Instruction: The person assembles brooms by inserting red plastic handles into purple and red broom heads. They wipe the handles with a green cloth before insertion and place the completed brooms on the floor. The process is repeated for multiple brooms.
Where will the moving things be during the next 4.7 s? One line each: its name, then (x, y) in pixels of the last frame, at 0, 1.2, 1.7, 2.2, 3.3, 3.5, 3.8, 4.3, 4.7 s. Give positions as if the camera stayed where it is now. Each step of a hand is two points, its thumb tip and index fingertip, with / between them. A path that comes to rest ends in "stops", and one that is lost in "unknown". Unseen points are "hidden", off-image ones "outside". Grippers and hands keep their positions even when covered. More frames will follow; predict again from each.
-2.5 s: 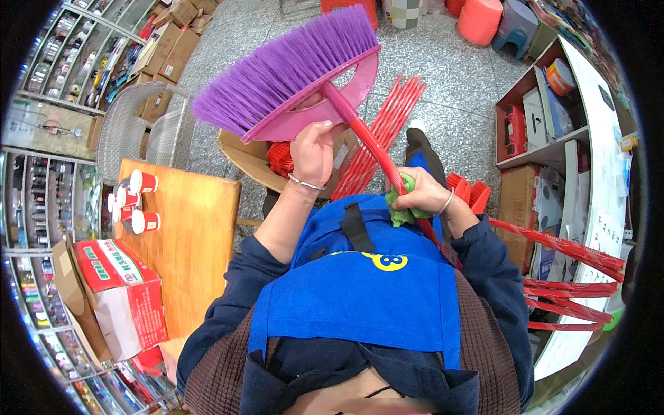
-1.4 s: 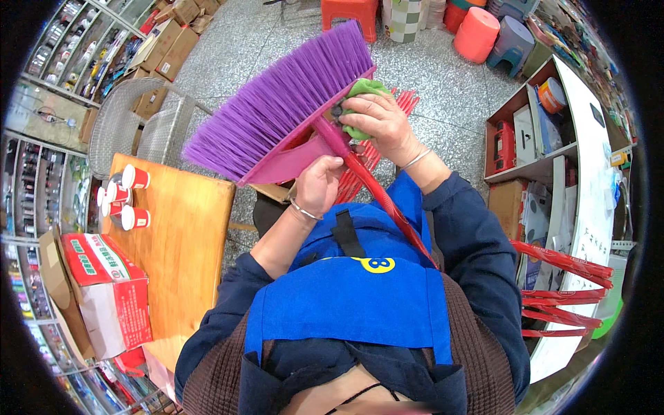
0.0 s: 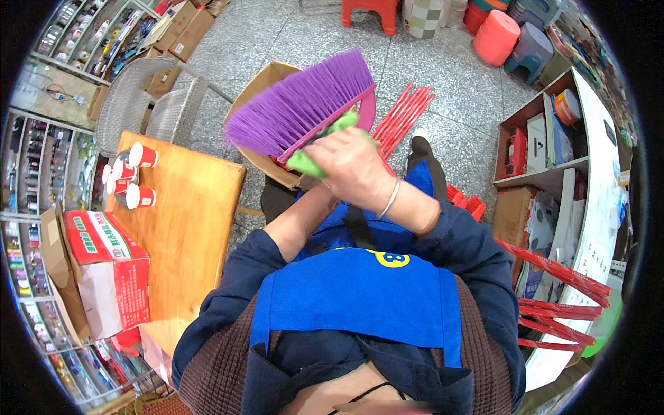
purple broom with red handle: (316, 122) (303, 90) (317, 95) (322, 106) (313, 115) (319, 117) (318, 107) (310, 100) (309, 82)
green cloth: (320, 147) (389, 172) (353, 93) (369, 86) (320, 115) (336, 111) (412, 116) (402, 167) (410, 149)
left hand: (357, 131)/(369, 123) (333, 110)/(347, 93) (356, 117)/(359, 113) (364, 137)/(364, 141) (369, 128)/(375, 121) (368, 129)/(375, 123) (364, 134)/(374, 120) (338, 108)/(359, 113) (334, 90)/(353, 89)
right hand: (318, 167)/(313, 159) (371, 185)/(373, 167) (363, 126)/(354, 107) (369, 111)/(359, 92) (330, 147)/(321, 136) (348, 135)/(336, 125) (426, 100)/(411, 92) (403, 148)/(396, 139) (382, 172)/(384, 139)

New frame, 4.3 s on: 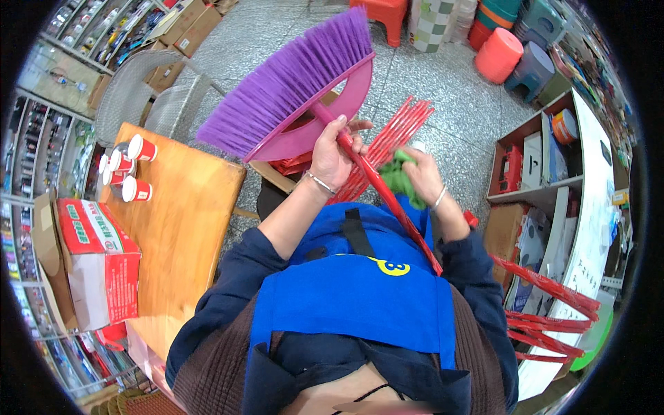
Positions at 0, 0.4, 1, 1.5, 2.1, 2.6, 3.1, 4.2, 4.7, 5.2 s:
purple broom with red handle: (315, 106) (315, 89) (341, 79) (350, 95) (353, 92) (358, 86) (352, 96) (344, 108) (366, 101) (382, 107)
green cloth: (399, 178) (409, 161) (398, 196) (389, 223) (392, 219) (383, 188) (381, 191) (427, 198) (391, 209) (398, 209)
left hand: (342, 116)/(362, 122) (340, 99)/(358, 99) (298, 103)/(306, 85) (312, 129)/(319, 96) (313, 117)/(324, 95) (348, 146)/(352, 138) (357, 134)/(345, 102) (358, 78)/(371, 71) (345, 100)/(355, 95) (339, 115)/(336, 108)
right hand: (402, 160)/(395, 151) (380, 182)/(384, 149) (395, 183)/(400, 150) (387, 203)/(391, 191) (382, 197)/(388, 187) (382, 167)/(390, 147) (382, 171)/(389, 153) (385, 171)/(387, 160) (386, 185)/(385, 167) (390, 187)/(396, 178)

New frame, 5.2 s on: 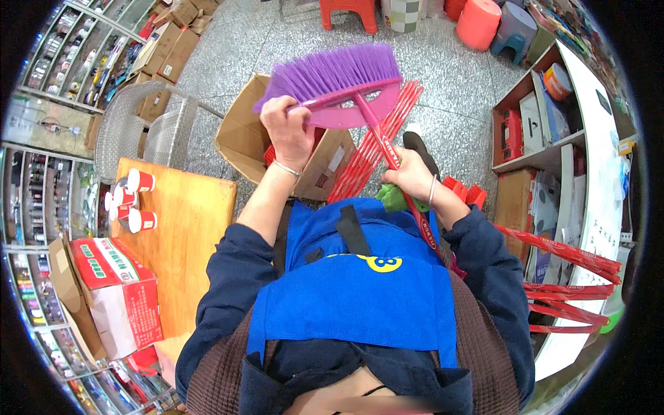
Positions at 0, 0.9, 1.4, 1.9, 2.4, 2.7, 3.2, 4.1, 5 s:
purple broom with red handle: (357, 98) (335, 93) (318, 82) (308, 95) (328, 103) (333, 109) (339, 118) (346, 117) (323, 62)
green cloth: (394, 197) (363, 167) (422, 186) (367, 191) (373, 193) (382, 197) (386, 205) (395, 213) (406, 227)
left hand: (314, 115)/(309, 109) (314, 124)/(318, 101) (278, 127)/(276, 106) (291, 126)/(291, 102) (312, 140)/(306, 118) (318, 149)/(314, 128) (322, 162)/(324, 144) (319, 162)/(322, 144) (282, 100)/(286, 80)
right hand: (383, 177)/(387, 166) (368, 149)/(382, 133) (370, 163)/(378, 150) (364, 174)/(374, 157) (375, 169)/(379, 155) (378, 177)/(384, 165) (384, 184)/(386, 176) (388, 192)/(389, 186) (401, 221)/(407, 208)

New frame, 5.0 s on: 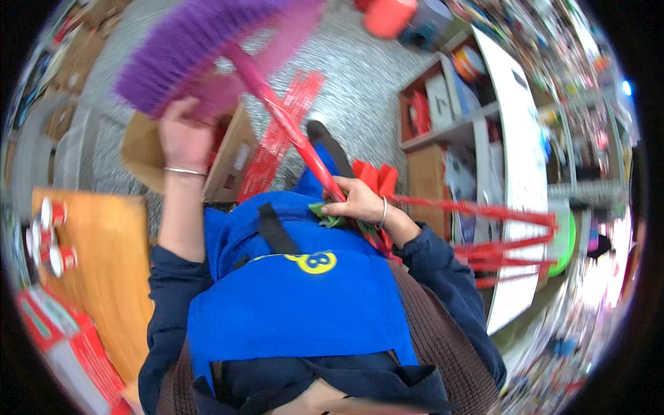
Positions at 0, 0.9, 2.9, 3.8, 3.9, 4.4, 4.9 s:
purple broom with red handle: (233, 52) (377, 202) (352, 181) (370, 125) (368, 119) (368, 159) (372, 148)
green cloth: (328, 215) (435, 286) (425, 237) (450, 170) (451, 165) (459, 154) (461, 159)
left hand: (189, 97)/(193, 75) (223, 143)/(231, 132) (241, 162)/(247, 153) (247, 167)/(251, 159) stops
right hand: (322, 209)/(325, 195) (414, 264)/(414, 263) (418, 230)/(413, 218) (437, 166)/(434, 157) (437, 161)/(435, 153) (435, 153)/(436, 153) (438, 158)/(439, 161)

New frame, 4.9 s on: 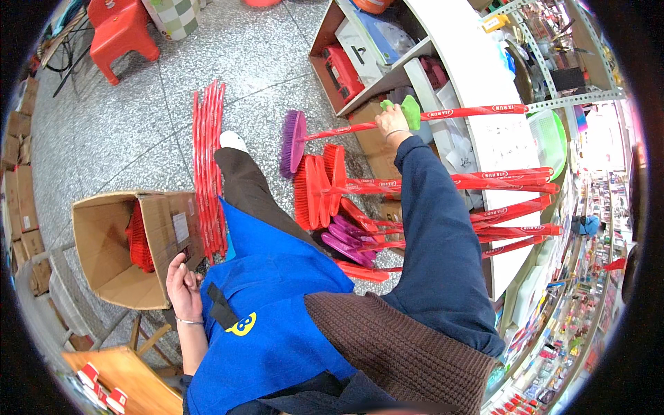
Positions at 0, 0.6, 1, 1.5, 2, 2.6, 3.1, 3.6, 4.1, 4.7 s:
purple broom with red handle: (303, 139) (306, 146) (301, 160) (302, 161) (296, 155) stops
green cloth: (407, 111) (410, 111) (404, 120) (400, 120) (275, 109) (220, 246) (242, 208) (243, 244) (224, 262) (219, 232)
left hand: (180, 265)/(181, 255) (187, 262)/(188, 252) (188, 261)/(190, 251) (189, 261)/(191, 250) (202, 250)/(198, 238) (210, 246)/(205, 234) (226, 242)/(222, 237) (224, 204)/(225, 203) (225, 197)/(218, 196) (225, 191)/(224, 188)
right hand: (379, 122)/(382, 123) (382, 123)/(385, 125) (379, 133)/(379, 133) (376, 137)/(375, 137) (288, 121)/(272, 111) (222, 262)/(214, 244) (234, 200)/(237, 200) (244, 236)/(247, 235) (230, 262)/(224, 256) (225, 234)/(218, 233)

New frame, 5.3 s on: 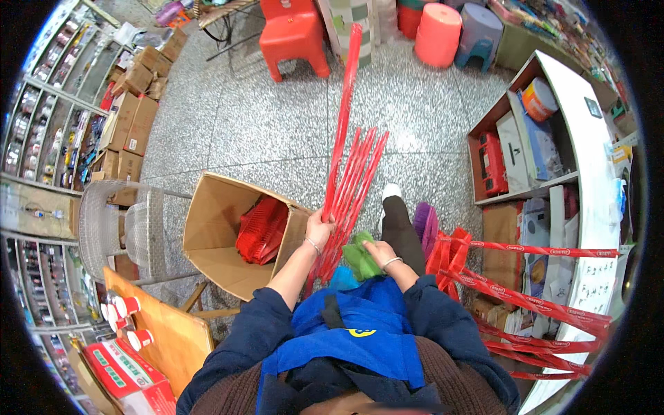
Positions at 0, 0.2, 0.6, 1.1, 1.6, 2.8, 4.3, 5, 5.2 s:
green cloth: (361, 257) (367, 245) (378, 208) (354, 223) (368, 199) (280, 281) (284, 260) (397, 184) (372, 191)
red plastic broom handle: (334, 176) (336, 192) (329, 200) (363, 232) (354, 271) (317, 273) (151, 312) (133, 260) (125, 265)
left hand: (332, 229)/(331, 223) (332, 248)/(332, 243) (329, 257)/(327, 250) (351, 272)/(353, 263) (361, 266)/(362, 260) (344, 256)/(332, 244) (80, 327)/(85, 325) (68, 340)/(75, 343) (72, 341)/(80, 343)
right hand: (360, 244)/(365, 249) (379, 229)/(369, 231) (382, 196)/(383, 197) (375, 215)/(380, 149) (421, 69)/(423, 60) (245, 239)/(258, 194) (230, 273)/(225, 270) (395, 156)/(395, 147) (429, 141)/(401, 142)

